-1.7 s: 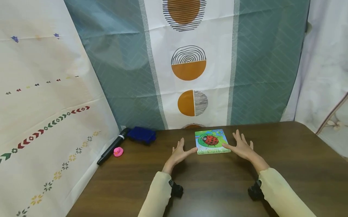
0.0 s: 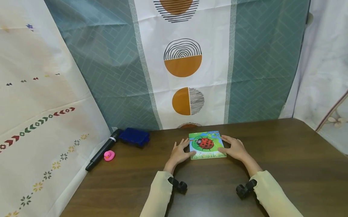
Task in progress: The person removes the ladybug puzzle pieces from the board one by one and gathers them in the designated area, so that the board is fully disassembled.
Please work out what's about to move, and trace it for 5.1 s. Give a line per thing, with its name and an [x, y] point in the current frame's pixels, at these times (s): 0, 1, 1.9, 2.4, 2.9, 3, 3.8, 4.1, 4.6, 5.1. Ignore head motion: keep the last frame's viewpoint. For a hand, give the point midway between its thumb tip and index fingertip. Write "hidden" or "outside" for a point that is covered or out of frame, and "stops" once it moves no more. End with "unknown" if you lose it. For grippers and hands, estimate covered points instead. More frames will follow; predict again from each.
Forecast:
square ladybug puzzle board: [207, 145] [190, 156] [187, 157] stops
green corner puzzle piece: [195, 137] [195, 137] [195, 137] [195, 137] [195, 137] [195, 137] [177, 148] [177, 148] [177, 147] [181, 141]
left hand: [191, 146] [175, 157] [168, 152] [173, 149] stops
right hand: [218, 142] [204, 151] [202, 148] [182, 143] [177, 147] [177, 148] [177, 148] [177, 148] [177, 145] [185, 138]

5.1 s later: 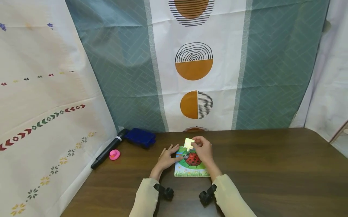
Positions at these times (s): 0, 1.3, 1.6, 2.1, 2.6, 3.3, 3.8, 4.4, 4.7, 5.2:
green corner puzzle piece: [189, 143] [232, 141] stops
blue, green and red edge puzzle piece: [192, 151] [192, 151] [192, 151] [192, 151] [192, 151] [191, 151] [191, 151] [192, 150] [192, 149] [195, 144]
right hand: [191, 141] [234, 138] [234, 138] [230, 131] [193, 147] [185, 153] [184, 152] [189, 149] [188, 152] [191, 148]

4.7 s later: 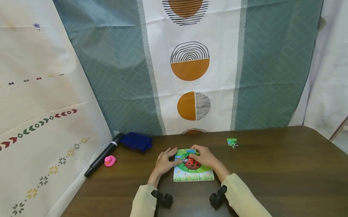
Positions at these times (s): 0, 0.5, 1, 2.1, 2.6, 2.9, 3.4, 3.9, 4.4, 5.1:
blue, green and red edge puzzle piece: [191, 153] [193, 147] [201, 140] [247, 139] [246, 141] stops
right hand: [187, 155] [190, 151] [200, 143] [248, 142] [248, 140] [248, 142] [248, 142] [230, 140] [197, 159] [196, 160]

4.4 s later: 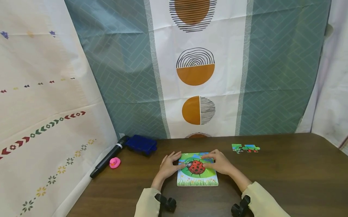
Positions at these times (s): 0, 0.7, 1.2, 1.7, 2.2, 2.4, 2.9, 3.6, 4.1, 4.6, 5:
blue and green corner puzzle piece: [206, 157] [206, 158] [206, 157] [212, 151] [244, 142] [260, 142] [265, 147] stops
right hand: [201, 163] [200, 164] [200, 164] [210, 152] [244, 139] [261, 140] [266, 144] [267, 145] [268, 144] [256, 139] [226, 142]

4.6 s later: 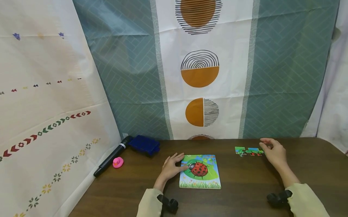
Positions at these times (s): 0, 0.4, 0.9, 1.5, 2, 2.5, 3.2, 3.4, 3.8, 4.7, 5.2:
green puzzle piece with ladybug head: [190, 170] [190, 170] [190, 170] [189, 169] [189, 168] [188, 166] [190, 164] [190, 163] [192, 160] [238, 155] [245, 158]
right hand: [259, 142] [230, 144] [192, 160] [188, 169] [188, 169] [189, 165] [190, 161] [191, 159] [195, 156] [239, 152] [247, 154]

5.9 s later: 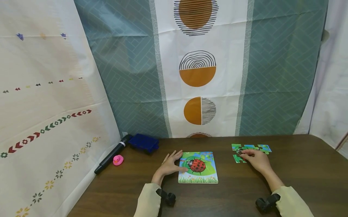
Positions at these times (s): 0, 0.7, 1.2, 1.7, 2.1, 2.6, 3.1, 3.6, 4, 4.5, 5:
red black-spotted puzzle piece: [198, 166] [198, 166] [198, 166] [198, 166] [197, 165] [198, 164] [198, 164] [199, 163] [199, 162] [199, 161] [202, 154]
right hand: [240, 155] [241, 154] [238, 147] [204, 158] [196, 163] [196, 165] [196, 166] [196, 166] [196, 165] [197, 162] [203, 152]

